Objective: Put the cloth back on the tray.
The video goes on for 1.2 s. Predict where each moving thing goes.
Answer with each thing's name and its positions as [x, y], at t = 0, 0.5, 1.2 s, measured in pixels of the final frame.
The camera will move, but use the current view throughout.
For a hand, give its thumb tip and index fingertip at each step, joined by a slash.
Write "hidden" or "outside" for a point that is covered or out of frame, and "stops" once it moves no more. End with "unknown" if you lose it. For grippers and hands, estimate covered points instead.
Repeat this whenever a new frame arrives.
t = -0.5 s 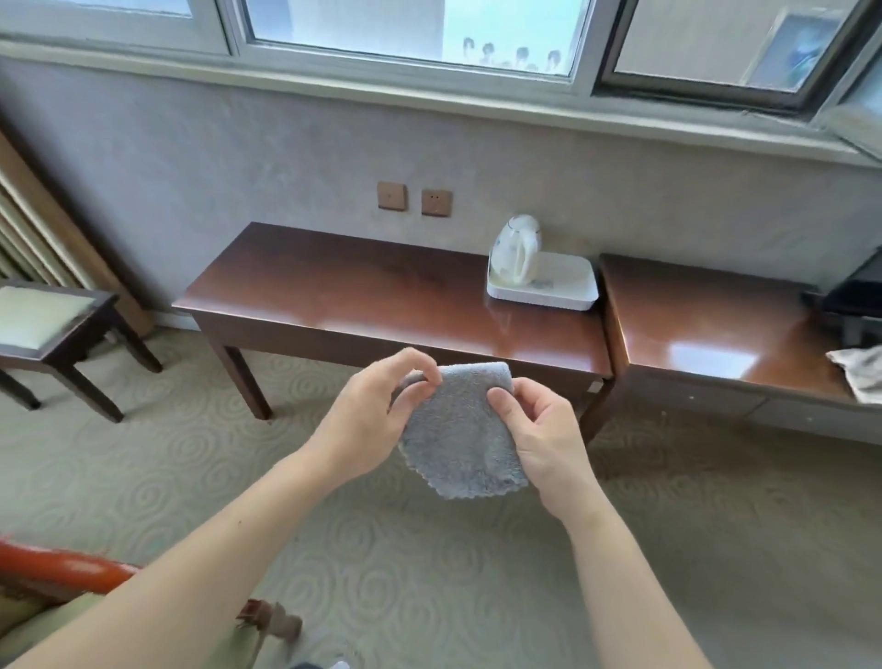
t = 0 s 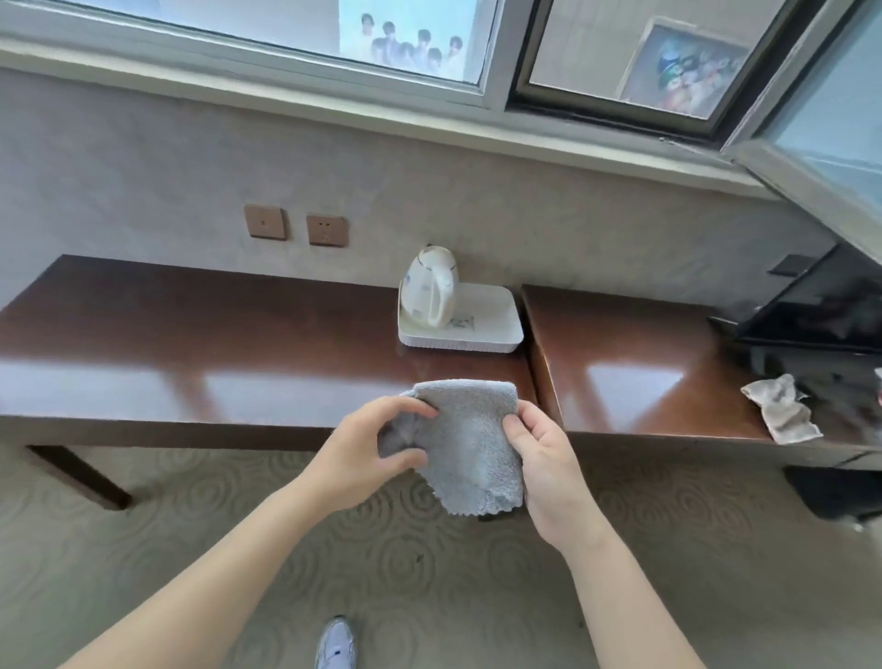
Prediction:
folded gray cloth: [466, 444] [502, 342] [488, 310]
left hand: [425, 459]/[434, 413] [477, 335]/[494, 317] [482, 317]/[475, 295]
right hand: [503, 417]/[485, 403] [518, 354]/[513, 324] [505, 319]/[493, 303]

